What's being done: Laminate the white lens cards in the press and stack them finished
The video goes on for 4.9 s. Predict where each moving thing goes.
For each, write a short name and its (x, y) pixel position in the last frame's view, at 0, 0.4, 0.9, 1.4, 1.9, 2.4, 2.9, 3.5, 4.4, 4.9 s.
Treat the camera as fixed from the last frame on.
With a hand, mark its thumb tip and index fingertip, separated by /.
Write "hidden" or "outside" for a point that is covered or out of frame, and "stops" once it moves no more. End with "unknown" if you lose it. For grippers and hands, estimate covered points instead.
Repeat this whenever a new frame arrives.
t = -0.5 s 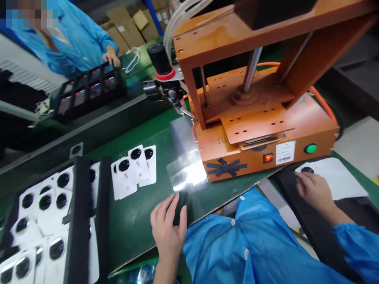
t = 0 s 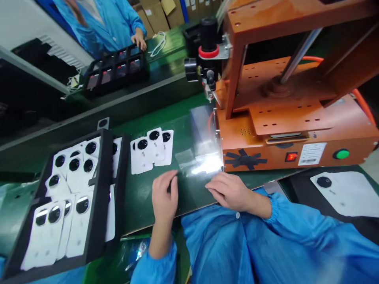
white lens card: (103, 125) (103, 125) (103, 125) (103, 125) (103, 125) (133, 112) (135, 106) (183, 192) (180, 190) (182, 189)
clear plastic film sheet: (188, 166) (187, 157) (183, 153) (186, 145) hidden hidden hidden (178, 150) stops
left hand: (177, 180)/(179, 172) (182, 162)/(181, 157) (183, 165)/(183, 156) (178, 167)/(181, 144) (146, 113)/(139, 110) (148, 118)/(141, 117) (140, 107)/(132, 106) (188, 211)/(178, 195) (201, 207)/(187, 196) (202, 206)/(187, 196)
right hand: (212, 191)/(207, 188) (189, 163)/(189, 164) (185, 161)/(186, 161) (213, 194)/(208, 194) (217, 198)/(212, 198) unknown

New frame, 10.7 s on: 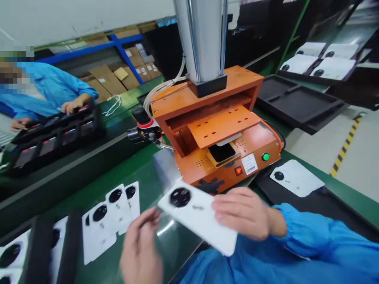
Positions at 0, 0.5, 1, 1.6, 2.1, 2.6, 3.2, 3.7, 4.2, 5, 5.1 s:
white lens card: (198, 215) (245, 155) (218, 150) (219, 151) (224, 156) stops
white lens card: (228, 140) (211, 146) (155, 213) (129, 207) (144, 194) (244, 222) (285, 182) (280, 181) stops
clear plastic film sheet: (147, 197) (147, 197) (147, 197) (147, 197) (147, 197) (147, 197) (147, 197) (147, 197) (149, 189) (165, 221) (165, 221)
left hand: (154, 224)/(155, 209) (218, 131)/(211, 132) (166, 228)/(166, 224) (199, 194)/(162, 187) (202, 192)/(168, 182) (239, 246)/(254, 240) (233, 250)/(241, 242) (158, 260)/(157, 245) (144, 190)/(142, 189) (163, 233)/(165, 229) (164, 233)/(165, 229)
right hand: (228, 225)/(212, 223) (265, 167)/(256, 161) (226, 150)/(218, 149) (227, 163)/(220, 152) (267, 157)/(279, 159) (264, 244)/(248, 223) (289, 184)/(289, 179) (259, 203)/(254, 202) (197, 233)/(192, 234) (170, 226)/(164, 227) (170, 227)/(165, 227)

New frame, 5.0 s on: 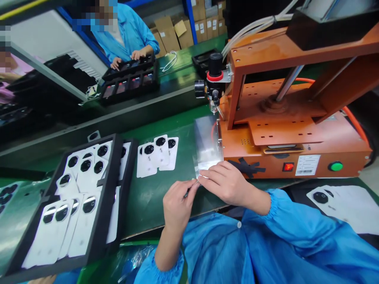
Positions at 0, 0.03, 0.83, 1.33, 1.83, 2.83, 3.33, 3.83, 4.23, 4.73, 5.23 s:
white lens card: (162, 150) (162, 150) (162, 150) (162, 150) (156, 159) (193, 196) stops
clear plastic film sheet: (198, 178) (198, 178) outside hidden hidden hidden hidden hidden hidden hidden hidden
left hand: (196, 186)/(197, 184) (196, 186)/(197, 184) (129, 275)/(122, 282) (163, 167)/(159, 170) (157, 162)/(149, 157) (203, 218)/(197, 204) stops
right hand: (205, 183)/(199, 182) (205, 184)/(200, 182) (200, 198)/(197, 199) (203, 195)/(200, 195) (205, 191)/(203, 192) (187, 174)/(188, 177) (184, 181)/(186, 185) (183, 182)/(185, 186) (185, 178)/(187, 182) (185, 178)/(188, 181) (185, 179)/(187, 177)

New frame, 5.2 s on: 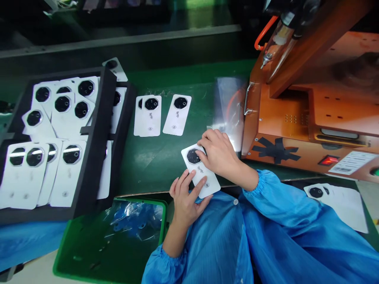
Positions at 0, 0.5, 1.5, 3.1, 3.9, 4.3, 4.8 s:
white lens card: (340, 133) (340, 133) (354, 126) (245, 104) (309, 209) (326, 205) (327, 198)
white lens card: (200, 170) (199, 171) outside (342, 136) stops
left hand: (208, 193)/(205, 179) (207, 192)/(205, 179) outside (269, 155)/(243, 122) (271, 223)/(292, 223) (258, 211)/(270, 212) (242, 192)/(256, 188)
right hand: (199, 150)/(200, 148) (217, 193)/(206, 180) outside (367, 177)/outside (317, 213)/(302, 203) (330, 210)/(330, 207) (317, 199)/(337, 196)

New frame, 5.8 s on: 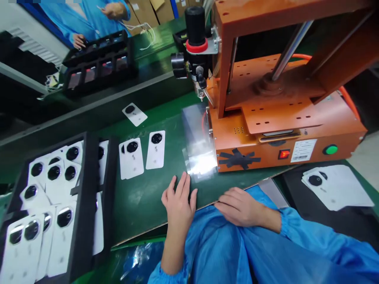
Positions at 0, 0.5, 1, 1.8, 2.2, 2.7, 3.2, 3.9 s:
white lens card: (134, 114) (134, 114) (134, 114) (134, 114) (134, 114) (152, 95) (158, 132) (168, 198)
clear plastic film sheet: (192, 164) (192, 168) (178, 175) (174, 174) (179, 180) (206, 155) stops
left hand: (193, 192)/(189, 177) (196, 197)/(193, 177) (187, 213)/(184, 199) (180, 192)/(180, 190) (188, 212)/(182, 186) (162, 92)/(158, 91) unknown
right hand: (224, 211)/(214, 207) (201, 198)/(201, 175) (200, 197)/(195, 182) (183, 191)/(185, 190) (210, 210)/(207, 212) (210, 201)/(211, 200) (214, 199)/(214, 200) (176, 176)/(178, 181)

